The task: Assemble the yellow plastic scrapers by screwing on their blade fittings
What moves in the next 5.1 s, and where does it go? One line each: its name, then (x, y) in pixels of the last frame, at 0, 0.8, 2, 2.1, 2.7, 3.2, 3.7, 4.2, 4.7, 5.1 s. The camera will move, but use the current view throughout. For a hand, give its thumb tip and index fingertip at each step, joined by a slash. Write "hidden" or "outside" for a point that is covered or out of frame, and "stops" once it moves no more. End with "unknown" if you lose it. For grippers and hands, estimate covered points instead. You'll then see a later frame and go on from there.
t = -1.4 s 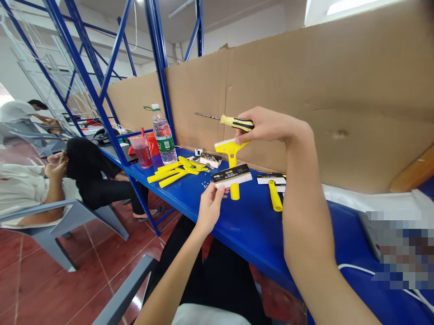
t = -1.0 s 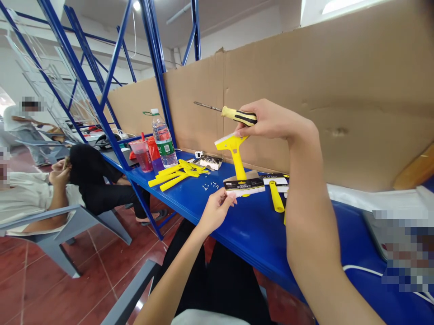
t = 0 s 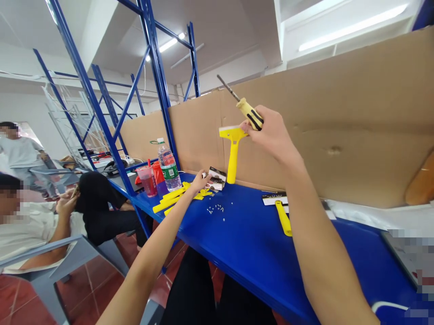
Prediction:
yellow and black screwdriver: (244, 107) (215, 178) (216, 188) (215, 188) (216, 189) (215, 186) (215, 188) (214, 188) (214, 187) (217, 185)
yellow plastic scraper: (233, 152) (197, 217) (197, 221) (197, 222) (197, 223) (203, 221) stops
left hand: (218, 171)/(213, 172) (205, 211)/(203, 203) (205, 213)/(203, 206) (205, 213)/(203, 207) (206, 215)/(205, 206) (207, 211)/(206, 203) (207, 211)/(205, 204) stops
right hand: (240, 126)/(240, 126) (209, 183)/(229, 181) (214, 195)/(218, 188) (212, 194)/(218, 188) (207, 185)/(215, 185) (211, 186)/(212, 180) (213, 186)/(215, 180) (210, 183)/(213, 180) (213, 188)/(211, 180) (213, 184)/(216, 177)

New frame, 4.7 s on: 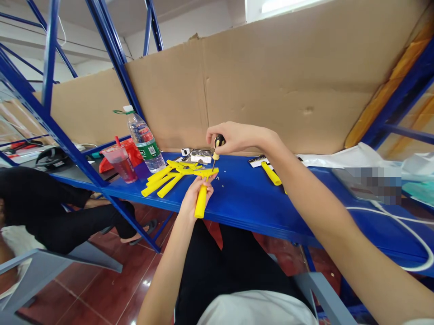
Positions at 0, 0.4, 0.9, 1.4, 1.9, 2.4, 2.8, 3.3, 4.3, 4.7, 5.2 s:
left hand: (208, 179)/(202, 175) (207, 177)/(203, 174) (208, 179)/(203, 176) (208, 178)/(207, 171) (209, 178)/(206, 173) (207, 178)/(203, 174) (206, 178)/(204, 173) (211, 178)/(208, 171) (217, 179)/(212, 174) stops
right hand: (216, 154)/(211, 147) (215, 150)/(216, 143) (214, 153)/(210, 146) (213, 148)/(212, 145) (212, 152)/(209, 140) (215, 154)/(212, 149) (212, 150)/(215, 144) (212, 148)/(212, 145) (209, 148)/(212, 146) (202, 147)/(216, 148) (210, 159)/(211, 149)

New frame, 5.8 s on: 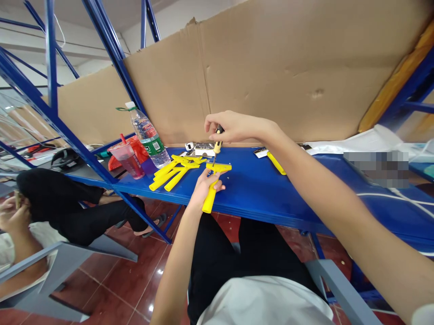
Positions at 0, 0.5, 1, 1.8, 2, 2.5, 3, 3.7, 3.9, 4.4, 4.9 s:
yellow and black screwdriver: (218, 146) (217, 146) (217, 145) (217, 145) (218, 145) (219, 145) (218, 146) (219, 147) (220, 148) (243, 146) (235, 157)
left hand: (223, 172)/(219, 169) (224, 172)/(221, 168) (223, 171)/(217, 169) (225, 172)/(217, 170) (225, 173)/(217, 170) (225, 173)/(218, 169) (225, 173)/(219, 169) (223, 173)/(219, 170) (223, 172)/(218, 170) (224, 172)/(216, 167) (213, 180)/(218, 169)
right hand: (211, 142)/(209, 135) (214, 144)/(211, 136) (212, 143)/(211, 137) (213, 143)/(211, 139) (213, 140)/(210, 135) (213, 137)/(212, 132) (214, 144)/(212, 135) (214, 146)/(220, 144) (217, 150)/(221, 146) (244, 140)/(248, 147) (234, 154)/(239, 162)

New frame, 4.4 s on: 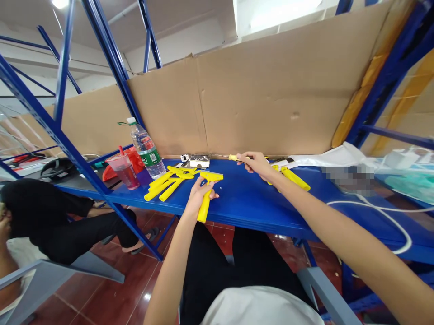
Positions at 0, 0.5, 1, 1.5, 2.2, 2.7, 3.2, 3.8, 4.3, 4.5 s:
yellow and black screwdriver: (234, 158) (227, 168) (226, 169) (225, 170) (226, 161) (252, 161) (239, 153) (226, 170) (219, 185) (224, 176)
yellow plastic scraper: (207, 193) (203, 187) (204, 186) (187, 186) (168, 168) hidden hidden hidden hidden hidden
yellow plastic scraper: (271, 173) (271, 173) (271, 173) (271, 173) (271, 173) (265, 171) (231, 154) (201, 161) (198, 177) (201, 182)
black and white card sleeve: (255, 162) (255, 162) (255, 162) (255, 162) (255, 162) (256, 160) (225, 145) (215, 171) (214, 188) (211, 192)
left hand: (216, 181)/(210, 177) (207, 189)/(212, 178) (213, 191)/(215, 185) (191, 170)/(188, 172) (179, 163)/(177, 164) (175, 167)/(176, 167) (215, 180)/(213, 177) (211, 180)/(212, 179) (213, 180)/(212, 190) (209, 177)/(212, 185)
right hand: (235, 152)/(238, 159) (226, 165)/(231, 172) (226, 165)/(232, 173) (226, 165)/(231, 173) (229, 165)/(229, 166) (251, 170)/(258, 166) (234, 162)/(239, 160) (220, 177)/(225, 173) (217, 189)/(218, 186) (218, 182)/(219, 181)

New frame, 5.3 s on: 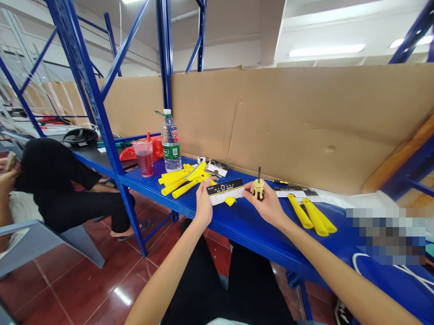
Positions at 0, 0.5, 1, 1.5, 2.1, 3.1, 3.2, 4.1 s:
yellow and black screwdriver: (258, 186) (259, 174) (248, 146) (248, 170) (260, 182) (255, 182) (254, 183) (239, 174)
yellow plastic scraper: (210, 182) (212, 183) (204, 186) (217, 197) (223, 199) (222, 199) (221, 199) (218, 200)
black and white card sleeve: (226, 190) (238, 204) (227, 152) (217, 168) stops
left hand: (210, 175)/(215, 178) (212, 174)/(220, 175) (208, 175)/(210, 178) (229, 188)/(224, 186) (233, 191)/(230, 184) (231, 191)/(229, 185) stops
right hand: (241, 189)/(245, 190) (245, 189)/(248, 188) (233, 152)/(242, 155) (250, 169)/(255, 173) (265, 171)/(269, 185) (258, 176)/(267, 181) (253, 181)/(266, 181) (239, 175)/(240, 171)

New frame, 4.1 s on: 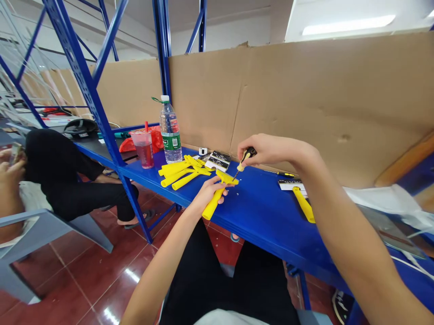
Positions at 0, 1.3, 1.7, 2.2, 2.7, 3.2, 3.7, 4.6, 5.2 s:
left hand: (230, 185)/(230, 180) (231, 182)/(225, 176) (231, 183)/(226, 177) (232, 183)/(226, 177) (231, 181)/(225, 177) (231, 181)/(226, 180) (232, 182)/(226, 180) (231, 181)/(222, 177) (231, 179)/(220, 176)
right hand: (241, 168)/(242, 163) (241, 162)/(243, 157) (238, 160)/(242, 158) (239, 153)/(233, 136) (240, 157)/(240, 145) (240, 158)/(243, 152) (240, 156)/(242, 152) (240, 159)/(241, 154) (242, 159)/(236, 146)

